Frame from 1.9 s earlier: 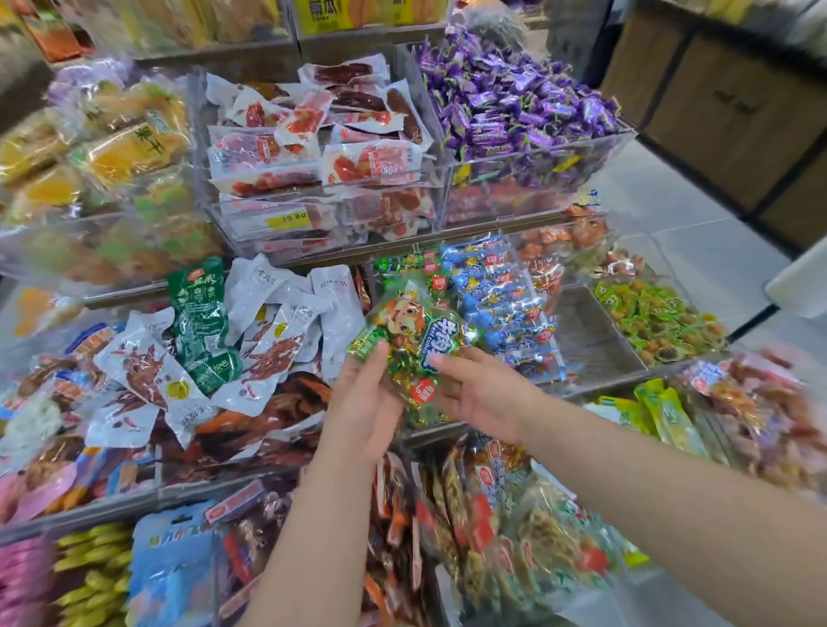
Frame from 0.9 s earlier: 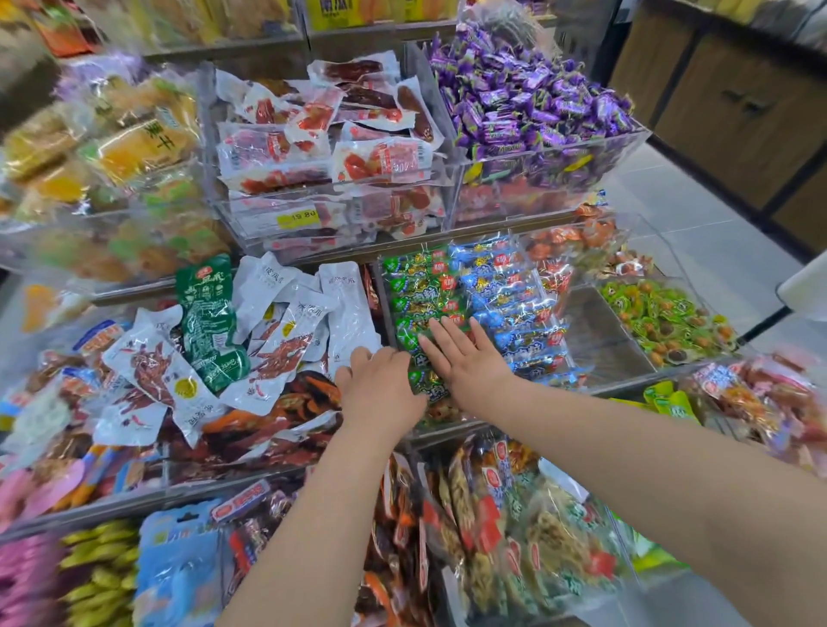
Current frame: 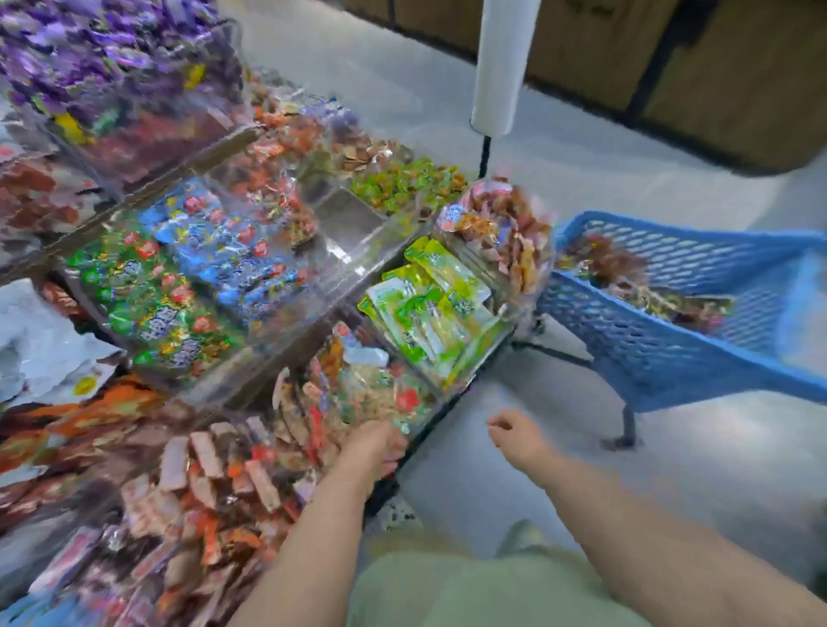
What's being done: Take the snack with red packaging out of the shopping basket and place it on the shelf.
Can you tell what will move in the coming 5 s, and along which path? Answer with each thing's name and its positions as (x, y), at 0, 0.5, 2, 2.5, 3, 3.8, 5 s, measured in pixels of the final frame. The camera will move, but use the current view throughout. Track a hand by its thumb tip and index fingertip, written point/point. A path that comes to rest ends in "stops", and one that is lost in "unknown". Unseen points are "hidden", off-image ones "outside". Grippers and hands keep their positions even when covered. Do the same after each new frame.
green beef snack packet: hidden (572, 274) (572, 274) (572, 274) (572, 274) (628, 257) (619, 265)
red beef snack packet: hidden (653, 312) (653, 312) (635, 310) (613, 269) (584, 236) (599, 250)
left hand: (394, 427)/(401, 435) (547, 444)/(555, 456) (611, 264)/(614, 268) (595, 277)/(599, 280) (618, 262)/(609, 262) (585, 239)/(588, 238) (629, 262)/(610, 269)
right hand: (491, 433)/(483, 434) (728, 592)/(742, 589) (678, 310)/(678, 313) (637, 310)/(654, 330) (621, 276)/(620, 281) (640, 268)/(643, 269) (658, 303)/(688, 312)

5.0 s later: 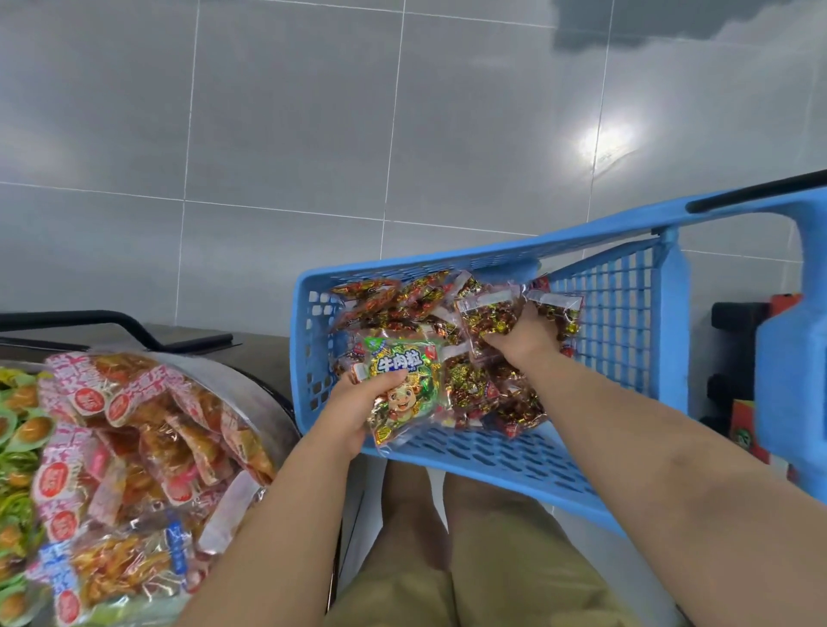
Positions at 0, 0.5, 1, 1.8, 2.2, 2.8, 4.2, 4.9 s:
green beef snack packet: (401, 381) (366, 403) outside outside outside outside outside outside
red beef snack packet: (358, 375) (317, 408) outside outside outside outside outside outside
red beef snack packet: (491, 317) (472, 329) outside outside outside outside outside outside
left hand: (410, 376)/(395, 365) (373, 391)/(351, 386) outside outside unknown
right hand: (485, 335)/(525, 309) (480, 347)/(495, 305) outside outside outside outside outside outside

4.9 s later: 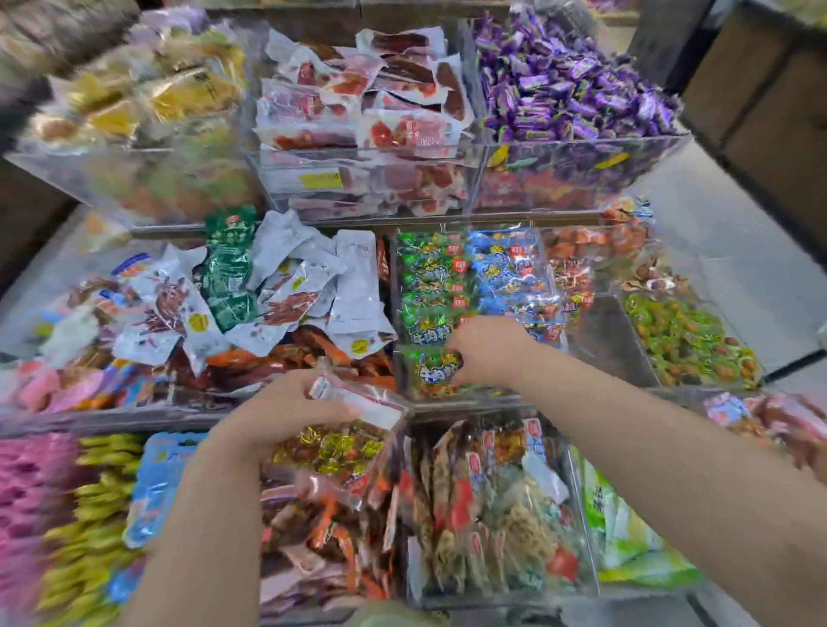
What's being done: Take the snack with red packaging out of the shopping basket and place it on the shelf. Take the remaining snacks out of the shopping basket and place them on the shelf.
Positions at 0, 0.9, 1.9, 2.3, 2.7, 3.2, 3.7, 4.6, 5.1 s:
red beef snack packet: (339, 433) (379, 434) (637, 346) (693, 341) (667, 315) (571, 309) (563, 328) stops
left hand: (369, 418)/(349, 402) (411, 415)/(399, 405) (603, 340)/(593, 336) (642, 327)/(644, 333) (568, 302)/(528, 270) (555, 304)/(518, 258) (556, 303)/(519, 257) (603, 321)/(597, 322) (609, 582)/(609, 592)
right hand: (443, 374)/(455, 352) (457, 359)/(430, 301) (648, 350)/(661, 326) (699, 383)/(688, 331) (659, 320)/(646, 302) (568, 310)/(557, 296) (559, 347)/(576, 332) (661, 348)/(657, 338) outside

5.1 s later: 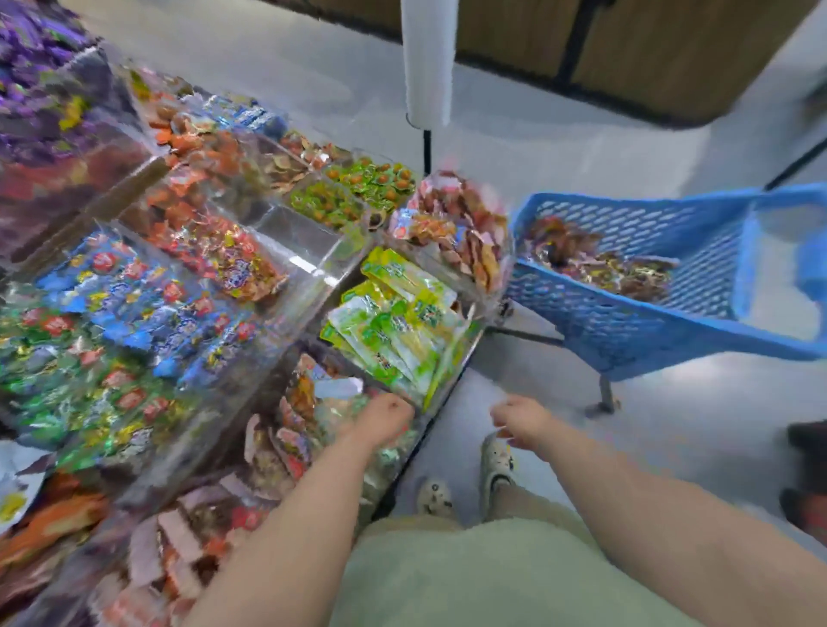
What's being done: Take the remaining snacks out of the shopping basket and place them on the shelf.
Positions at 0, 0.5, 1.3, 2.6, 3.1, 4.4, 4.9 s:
red beef snack packet: hidden hidden (637, 266) (593, 280) (611, 236) (568, 264) hidden
red beef snack packet: hidden hidden hidden (660, 252) (660, 252) (622, 246) (579, 268)
left hand: (408, 411)/(410, 418) (499, 466)/(508, 473) (571, 351)/(574, 359) (547, 256)/(551, 258) (588, 225)/(591, 253) (569, 241)/(564, 255) (577, 253)/(566, 260)
right hand: (493, 412)/(492, 415) (685, 588)/(694, 589) (695, 420)/(702, 419) (598, 278)/(592, 295) (617, 253)/(620, 233) (638, 246)/(638, 249) (618, 268)/(618, 280)

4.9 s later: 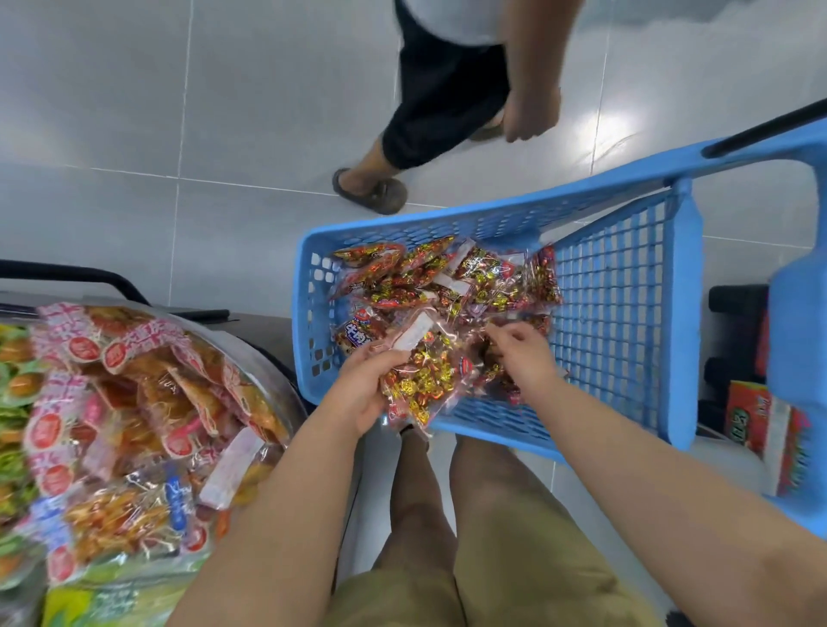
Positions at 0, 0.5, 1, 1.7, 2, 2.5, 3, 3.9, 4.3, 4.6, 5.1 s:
red beef snack packet: (426, 368) (419, 361) (422, 363) (330, 506) (265, 607) outside outside outside outside outside outside
red beef snack packet: (501, 362) (507, 353) (455, 337) (403, 376) (283, 476) outside outside outside outside outside outside
left hand: (412, 358)/(405, 342) (396, 355)/(383, 344) (426, 355)/(399, 306) (402, 374)/(382, 335) (296, 438)/(260, 422) outside outside outside outside outside unknown
right hand: (487, 324)/(491, 340) (527, 328)/(525, 339) (460, 372)/(458, 343) (425, 372)/(438, 331) (352, 430)/(371, 387) outside outside outside outside outside outside

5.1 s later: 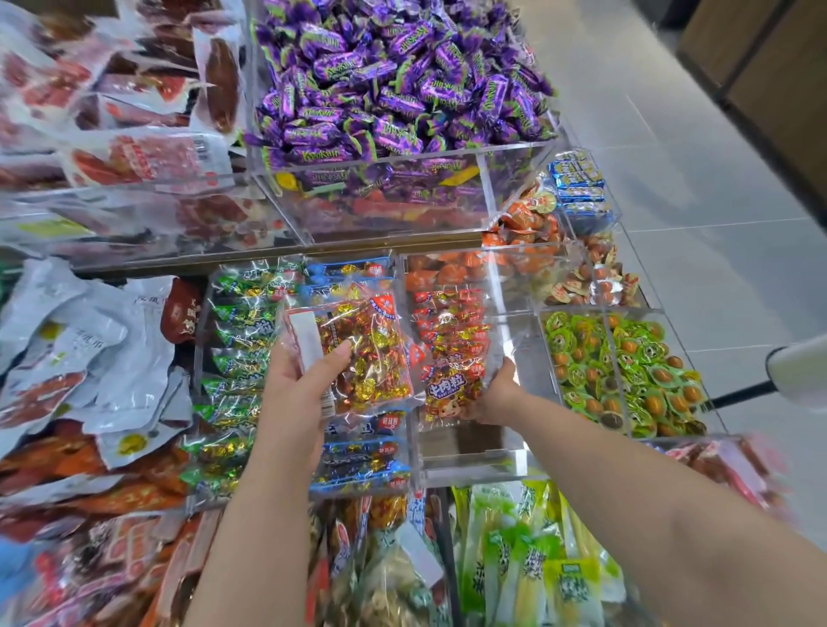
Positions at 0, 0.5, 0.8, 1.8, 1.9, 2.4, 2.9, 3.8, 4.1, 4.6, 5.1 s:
red beef snack packet: hidden hidden (412, 375) (365, 358) (346, 336) (365, 320) (363, 320) (420, 315) (499, 311) (460, 409) (462, 417)
red beef snack packet: (355, 353) (437, 378) (527, 393) (549, 370) (521, 396) (454, 413) (457, 389) (464, 421) (464, 421) hidden hidden
red beef snack packet: (452, 388) (457, 406) (461, 423) (461, 423) (461, 423) (461, 423) (461, 423) hidden hidden hidden hidden
left hand: (359, 340)/(332, 312) (430, 345)/(421, 321) (458, 402)/(431, 323) (383, 375)/(351, 300) (368, 365)/(250, 304) (363, 338)/(353, 331) (360, 336)/(349, 325) (422, 345)/(401, 312) (452, 324)/(417, 320) (416, 364)/(373, 316) (415, 365)/(374, 322)
right hand: (470, 343)/(477, 376) (465, 389)/(471, 349) (532, 383)/(525, 339) (545, 380)/(564, 351) (525, 403)/(537, 371) (463, 447)/(495, 399) (446, 413)/(472, 380) (462, 361)/(448, 355) (509, 340)/(508, 328) (471, 405)/(470, 390) (480, 440)/(515, 371)

